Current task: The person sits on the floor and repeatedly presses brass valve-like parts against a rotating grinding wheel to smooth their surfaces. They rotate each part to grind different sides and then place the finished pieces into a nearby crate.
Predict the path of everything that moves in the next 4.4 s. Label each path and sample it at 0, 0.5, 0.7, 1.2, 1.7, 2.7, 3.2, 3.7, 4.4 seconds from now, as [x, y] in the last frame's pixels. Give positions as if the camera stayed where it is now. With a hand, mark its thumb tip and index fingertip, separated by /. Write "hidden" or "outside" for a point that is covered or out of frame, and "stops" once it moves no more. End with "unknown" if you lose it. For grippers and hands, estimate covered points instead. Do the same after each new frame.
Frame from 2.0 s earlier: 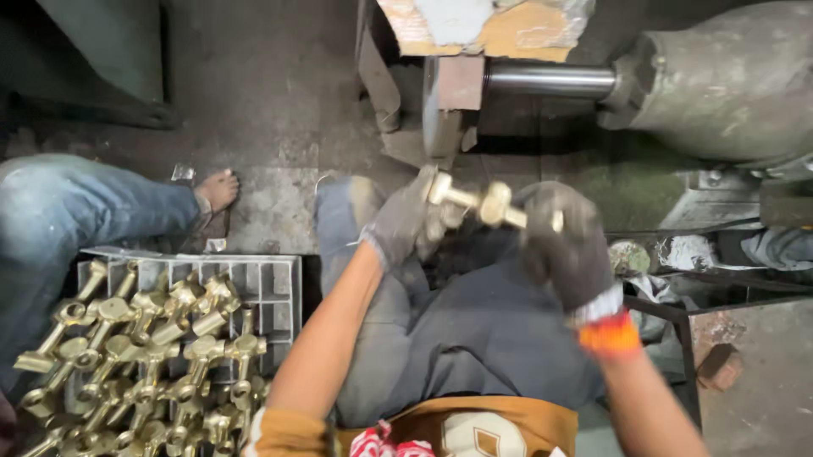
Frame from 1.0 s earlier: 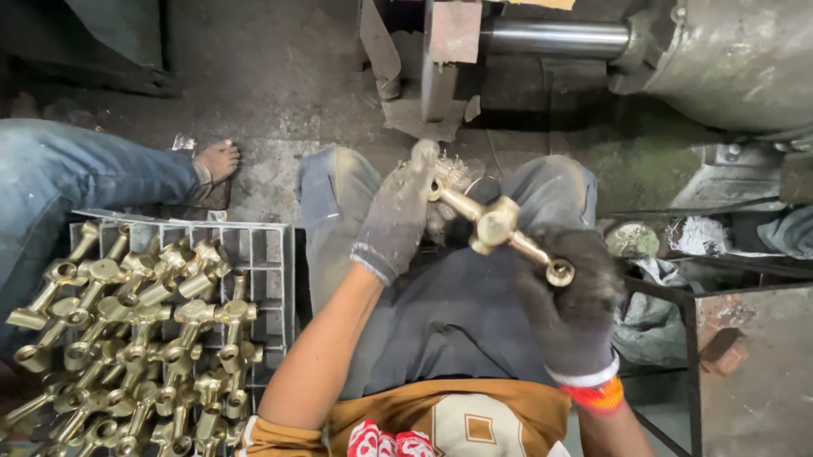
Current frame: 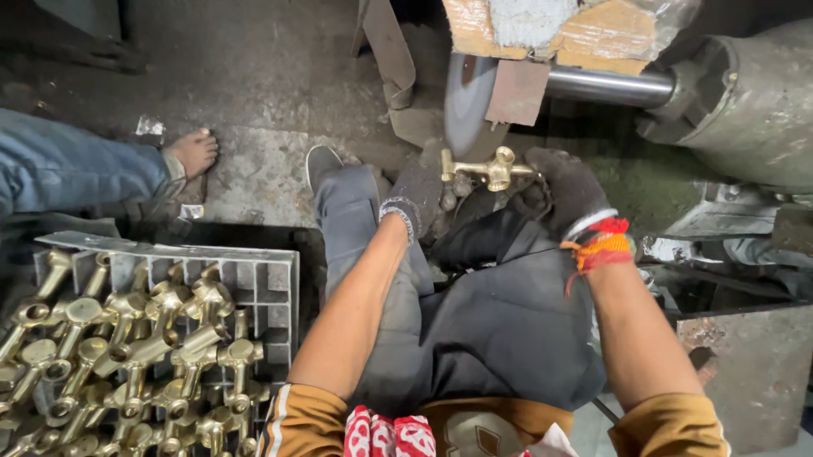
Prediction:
brass cross-shaped valve body: [499, 169] [489, 187] [493, 185] [497, 175] [570, 284] [527, 275] [532, 249] [489, 191] hidden
reddish-brown polishing compound block: [703, 366] [703, 366] [703, 366] [703, 366] [703, 366] [703, 366] [723, 363] [622, 254] [481, 197]
left hand: [436, 142]/[451, 170] [422, 130]/[448, 169] [428, 136]/[451, 172] [443, 168]/[450, 178] [514, 221]/[512, 252] [486, 254]/[494, 264] [459, 242]/[480, 220] [448, 164]/[453, 180] [426, 157]/[441, 171]
right hand: [531, 182]/[528, 161] [524, 201]/[531, 191] [527, 190]/[532, 184] [532, 197]/[536, 166] [609, 324]/[614, 317] outside/[744, 324] [683, 326]/[695, 336] [603, 259]/[623, 243] [459, 208]/[469, 174]

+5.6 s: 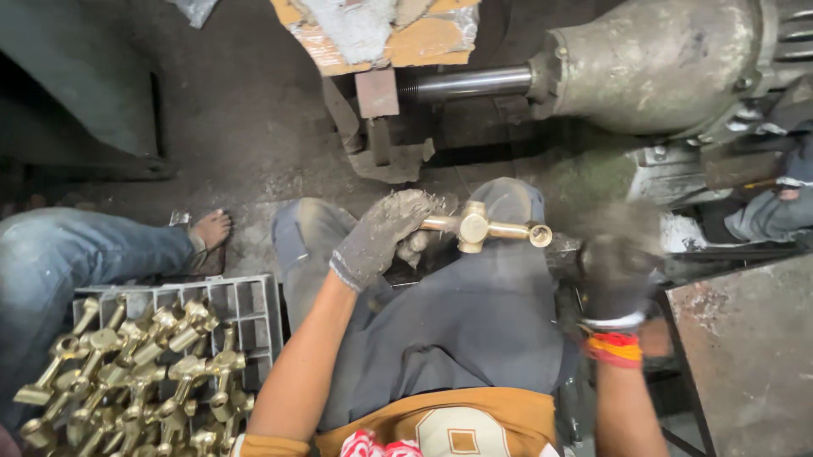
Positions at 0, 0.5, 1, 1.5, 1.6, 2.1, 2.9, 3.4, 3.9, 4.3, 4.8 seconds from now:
brass cross-shaped valve body: [474, 227] [437, 201] [402, 181] [409, 181] [411, 187] [406, 186] [414, 181] [400, 188] [421, 303] [428, 314] [424, 240]
left hand: [418, 214]/[432, 216] [364, 170]/[393, 193] [347, 169]/[376, 195] [366, 176]/[373, 181] [367, 186]/[378, 194] [352, 169]/[380, 198] [358, 167]/[381, 194] [338, 164]/[372, 188] [391, 226]/[398, 196] [403, 220]/[417, 213] [369, 189]/[382, 189]
right hand: [606, 247]/[602, 230] [465, 212]/[468, 194] [427, 175]/[430, 171] [425, 167]/[426, 164] [426, 166]/[426, 164] [428, 161]/[429, 171] [432, 193]/[431, 165] [435, 205]/[434, 189] [401, 375]/[428, 342] [408, 391]/[428, 365] [455, 265]/[465, 253]

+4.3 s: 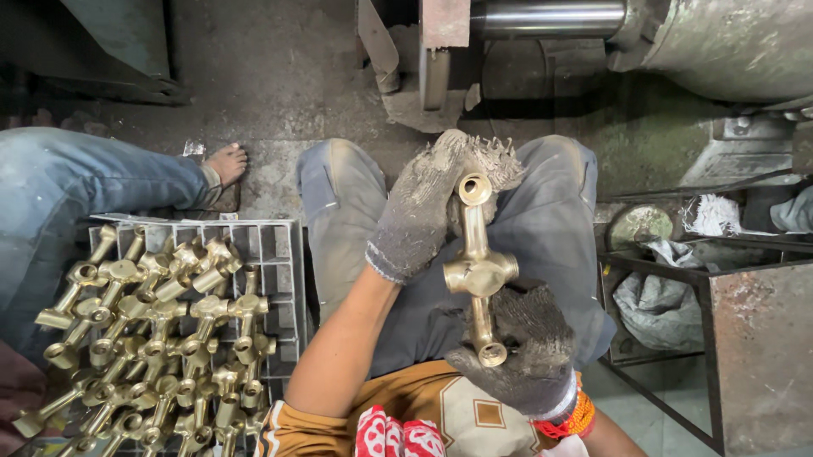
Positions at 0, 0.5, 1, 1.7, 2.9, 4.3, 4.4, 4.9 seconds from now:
brass cross-shaped valve body: [480, 273] [483, 193] [446, 135] [453, 132] [452, 133] [486, 240] [483, 203] [445, 124]
left hand: [457, 170]/[471, 164] [419, 135]/[432, 136] [386, 110]/[409, 140] [390, 111]/[414, 140] [391, 125]/[412, 150] [417, 179]/[419, 135] [402, 169]/[405, 126] [383, 98]/[408, 138]
right hand: [456, 351]/[481, 326] [525, 221]/[536, 208] [464, 115]/[469, 128] [477, 106]/[475, 119] [477, 131]/[469, 104] [507, 273]/[519, 262] [521, 228]/[528, 222] [476, 120]/[478, 116]

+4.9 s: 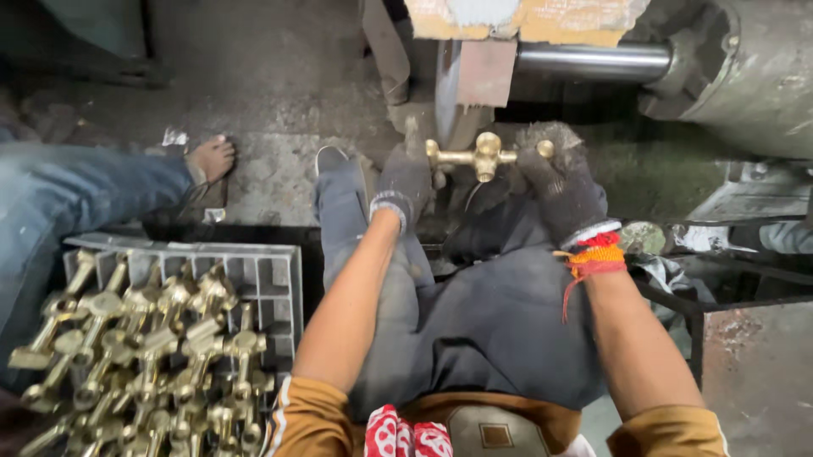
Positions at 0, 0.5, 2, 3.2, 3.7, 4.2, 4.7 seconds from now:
brass cross-shaped valve body: [486, 156] [490, 159] [483, 170] [535, 316] [487, 156] [482, 161] [485, 164]
left hand: [417, 119]/[439, 162] [414, 139]/[426, 161] [400, 137]/[421, 164] [447, 238]/[470, 207] [413, 123]/[434, 152] stops
right hand: [524, 158]/[526, 152] [520, 151]/[524, 151] [529, 209]/[534, 198] [537, 364]/[547, 345] [532, 173]/[532, 150] [529, 161]/[525, 142] [535, 159]/[524, 148]

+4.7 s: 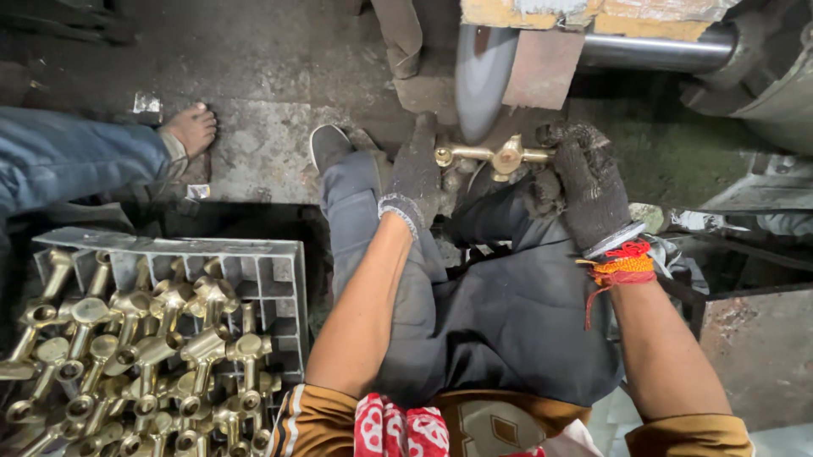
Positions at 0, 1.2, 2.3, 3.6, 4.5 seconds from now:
brass cross-shaped valve body: [508, 157] [496, 152] [558, 400] [510, 201] [490, 149]
left hand: [427, 112]/[452, 143] [421, 123]/[447, 153] [539, 273]/[565, 229] [427, 152]/[433, 151] [415, 140]/[419, 128]
right hand: [565, 156]/[553, 142] [549, 163]/[557, 126] outside/[547, 441] [567, 228]/[576, 209] [547, 143]/[544, 121]

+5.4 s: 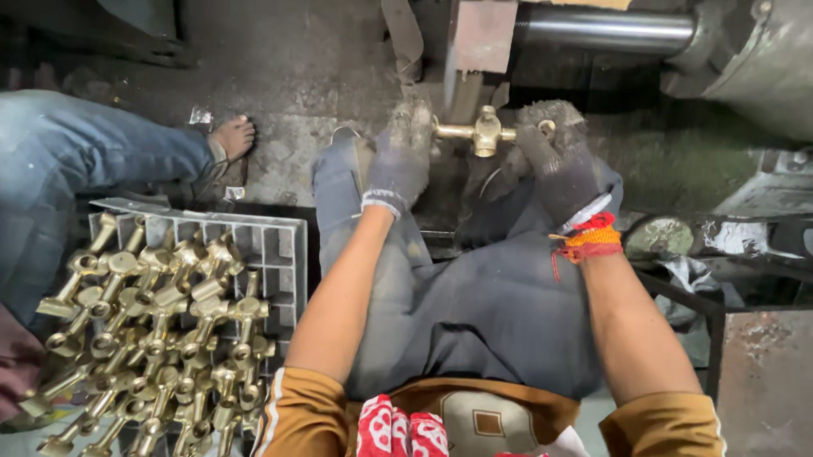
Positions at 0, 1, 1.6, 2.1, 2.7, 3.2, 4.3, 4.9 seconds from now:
brass cross-shaped valve body: [485, 132] [475, 141] [476, 137] [482, 142] [494, 356] [499, 368] [481, 149] [487, 157]
left hand: [419, 145]/[424, 110] [416, 139]/[412, 103] [423, 132]/[407, 110] [412, 109]/[427, 133] [508, 243]/[505, 194] [502, 248]/[497, 197] [414, 128]/[425, 165] [418, 125]/[426, 155]
right hand: [525, 134]/[521, 132] [514, 133]/[506, 119] [514, 145]/[510, 121] [515, 145]/[520, 142] [452, 431]/[482, 404] outside/[478, 432] [514, 149]/[515, 149] [520, 140]/[510, 142]

